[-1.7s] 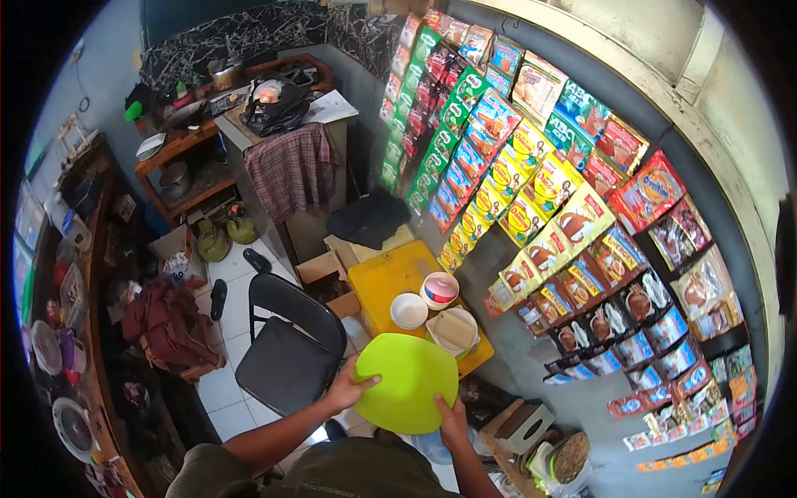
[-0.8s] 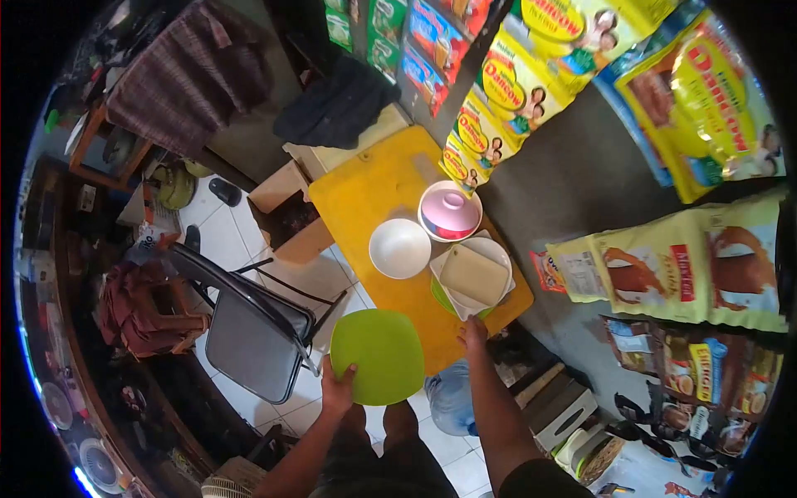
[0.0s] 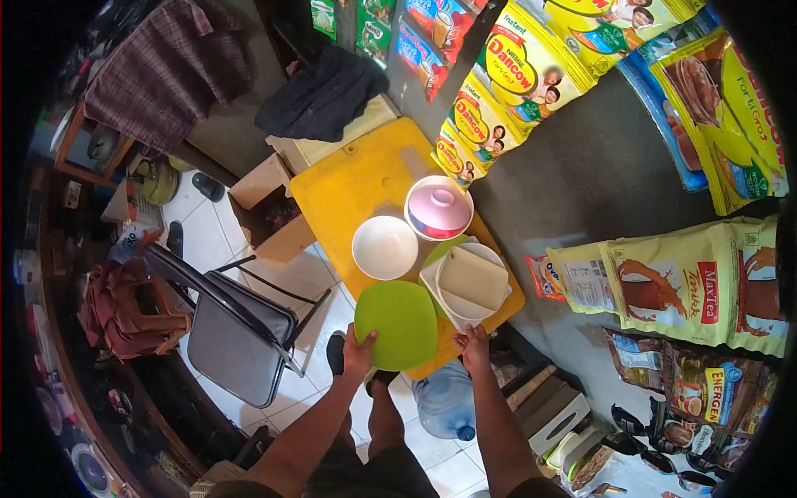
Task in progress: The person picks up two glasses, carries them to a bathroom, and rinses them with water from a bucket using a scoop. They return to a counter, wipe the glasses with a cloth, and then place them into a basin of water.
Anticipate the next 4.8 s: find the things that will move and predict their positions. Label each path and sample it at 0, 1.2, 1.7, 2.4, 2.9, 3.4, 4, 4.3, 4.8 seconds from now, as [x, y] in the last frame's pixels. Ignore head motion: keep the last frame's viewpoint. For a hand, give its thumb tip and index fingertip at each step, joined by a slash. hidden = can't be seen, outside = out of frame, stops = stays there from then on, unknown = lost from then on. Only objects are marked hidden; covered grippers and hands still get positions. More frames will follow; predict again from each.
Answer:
lime green square plate: [395, 325] [444, 254] [444, 254] hidden hidden hidden hidden hidden hidden
left hand: [376, 331]/[367, 325] [389, 360]/[386, 349] [349, 421]/[337, 420] [353, 462]/[354, 446] outside outside outside outside outside
right hand: [467, 324]/[467, 322] [464, 330]/[462, 331] [439, 403]/[427, 418] outside outside outside outside outside outside

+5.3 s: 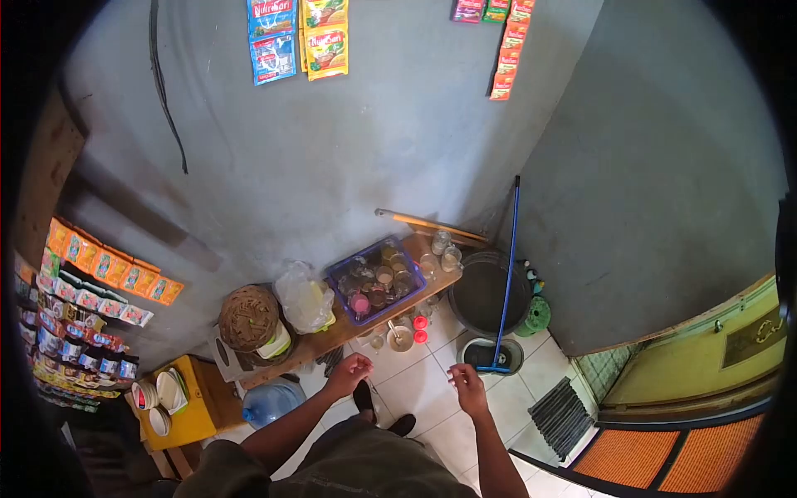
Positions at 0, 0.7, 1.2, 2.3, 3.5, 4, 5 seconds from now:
clear glass mug with red print: hidden [376, 296] [376, 296] [374, 298] [368, 292] [364, 280] [428, 280]
clear patterned glass mug: hidden [402, 282] [402, 282] [400, 284] [402, 273] [405, 261] [511, 291]
left hand: [371, 369]/[370, 365] [378, 321]/[375, 319] [390, 329]/[374, 319] [386, 300]/[366, 289] [375, 292]/[359, 286] [373, 283]/[355, 271] [439, 302]/[437, 269]
right hand: [455, 373]/[452, 371] [449, 325]/[447, 322] [429, 307]/[430, 301] [397, 296]/[399, 300] [412, 281]/[412, 289] [407, 276]/[424, 280] [496, 310]/[518, 329]

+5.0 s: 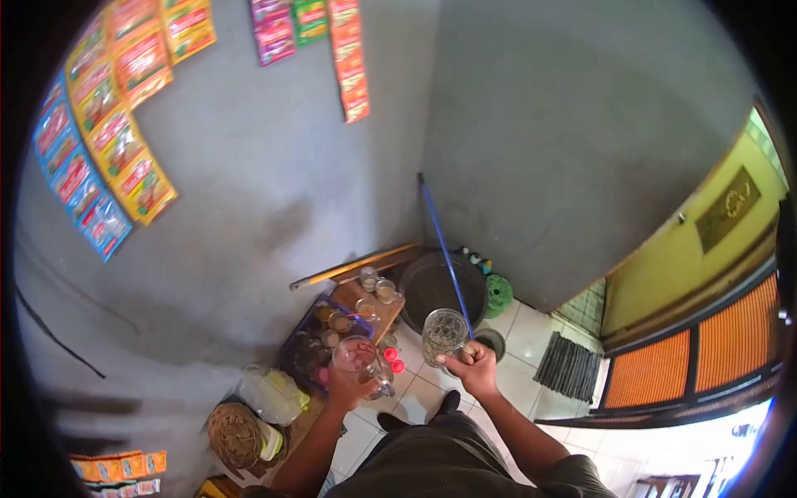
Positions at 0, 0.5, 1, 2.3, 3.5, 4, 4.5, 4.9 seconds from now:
clear glass mug with red print: [357, 360] [492, 344] [593, 320] [683, 310] [684, 234] [687, 212] [666, 179] [641, 155]
clear patterned glass mug: [445, 337] [589, 350] [648, 344] [686, 352] [691, 238] [692, 210] [671, 177] [646, 148]
left hand: [377, 379]/[361, 345] [500, 367]/[499, 334] [597, 341]/[595, 314] [679, 327]/[680, 313] [684, 246]/[680, 236] [689, 222]/[683, 211] [669, 188]/[662, 178] [646, 162]/[637, 154]
right hand: [439, 358]/[471, 365] [567, 367]/[589, 379] [625, 362]/[636, 377] [670, 366]/[671, 376] [686, 253]/[685, 259] [687, 223]/[686, 228] [668, 190]/[666, 193] [645, 160]/[645, 165]

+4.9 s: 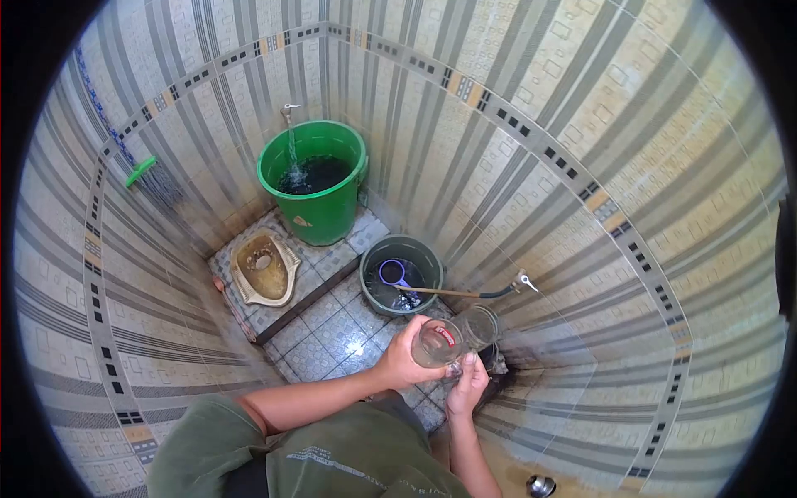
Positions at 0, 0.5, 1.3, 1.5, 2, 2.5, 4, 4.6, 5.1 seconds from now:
clear glass mug with red print: [437, 344] [442, 269] [424, 318] [424, 325] [423, 316] [385, 267] [315, 207] [245, 223] [229, 226]
clear patterned glass mug: [476, 327] [461, 254] [439, 311] [440, 319] [442, 305] [394, 249] [315, 189] [240, 206] [227, 207]
purple plastic water scoop: [392, 271] [392, 271] [389, 273] [386, 272] [403, 258] [353, 171] [289, 156] [214, 188] [201, 209]
left hand: [451, 370]/[440, 327] [449, 282]/[434, 249] [408, 290]/[401, 287] [401, 286]/[394, 284] [400, 271]/[397, 276] [336, 188]/[334, 196] [284, 165]/[284, 170] [211, 205]/[206, 208] [202, 232]/[196, 234]
right hand: [471, 354]/[457, 367] [471, 266]/[454, 271] [444, 315]/[435, 327] [445, 324]/[436, 335] [447, 312]/[439, 325] [406, 252]/[402, 268] [326, 188]/[329, 202] [247, 206]/[256, 214] [226, 211]/[235, 219]

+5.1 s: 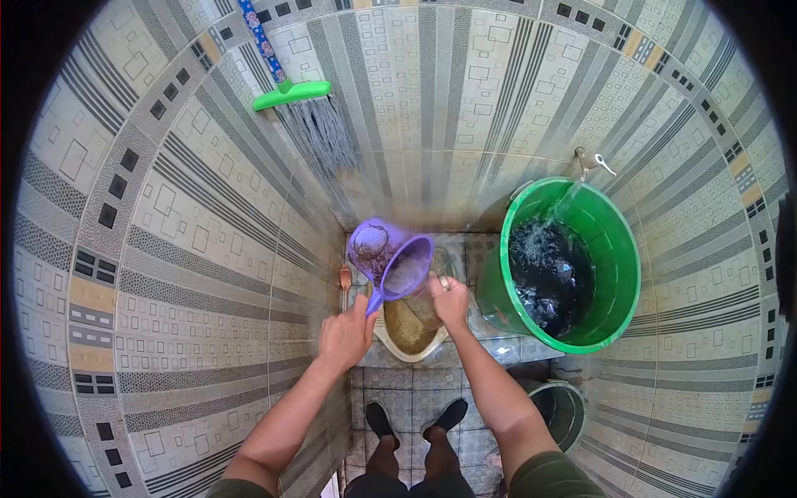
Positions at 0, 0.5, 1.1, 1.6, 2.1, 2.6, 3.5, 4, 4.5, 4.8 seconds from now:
clear glass mug with red print: [423, 303] [407, 291] hidden hidden [512, 385] [492, 367] [429, 331] [416, 315] [428, 314] [443, 362]
clear patterned glass mug: [436, 265] [425, 265] hidden hidden [513, 356] [499, 328] [440, 291] [429, 285] [463, 294] [468, 331]
purple plastic water scoop: [391, 258] [388, 233] [531, 224] [520, 279] [552, 292] [539, 243] [399, 280] [395, 256] [387, 262] [392, 302]
left hand: [375, 314]/[362, 307] [371, 296]/[361, 293] [525, 277]/[519, 264] [538, 310]/[531, 299] [556, 302]/[548, 308] [540, 283]/[533, 286] [381, 341]/[368, 335] [382, 321]/[372, 317] [365, 326]/[363, 322] [382, 368]/[375, 357]
right hand: [431, 274]/[437, 293] [411, 279]/[425, 282] [450, 292]/[452, 288] [498, 363]/[499, 368] [530, 360]/[524, 379] [516, 338]/[513, 361] [449, 295]/[448, 317] [420, 292]/[431, 299] [428, 298]/[443, 296] [450, 333]/[465, 343]

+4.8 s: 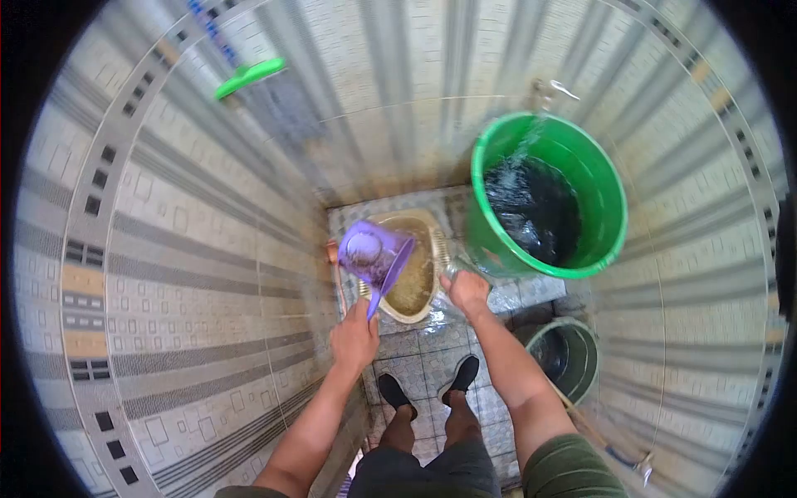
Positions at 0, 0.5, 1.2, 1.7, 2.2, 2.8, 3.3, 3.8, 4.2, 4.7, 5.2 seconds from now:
clear glass mug with red print: [438, 309] [526, 417] [522, 483] [501, 472] [482, 482] [496, 468] outside outside outside outside outside
clear patterned glass mug: [458, 273] [543, 397] [538, 480] [512, 474] [492, 484] [507, 469] outside outside outside outside outside
purple plastic water scoop: [376, 255] [521, 362] [550, 372] stops
small pinkish washing cloth: hidden hidden [518, 413] [518, 413] [529, 428] [521, 425] outside outside outside outside outside
left hand: [374, 318]/[366, 308] [512, 384]/[504, 375] [542, 390]/[547, 385] [516, 420]/[522, 416] [519, 430]/[528, 428] [523, 425]/[529, 424] outside outside outside outside outside
right hand: [440, 276]/[458, 286] [545, 403]/[535, 416] [533, 487]/[519, 494] [506, 480]/[495, 483] [485, 490]/[474, 492] [505, 472]/[493, 472] outside outside outside outside outside

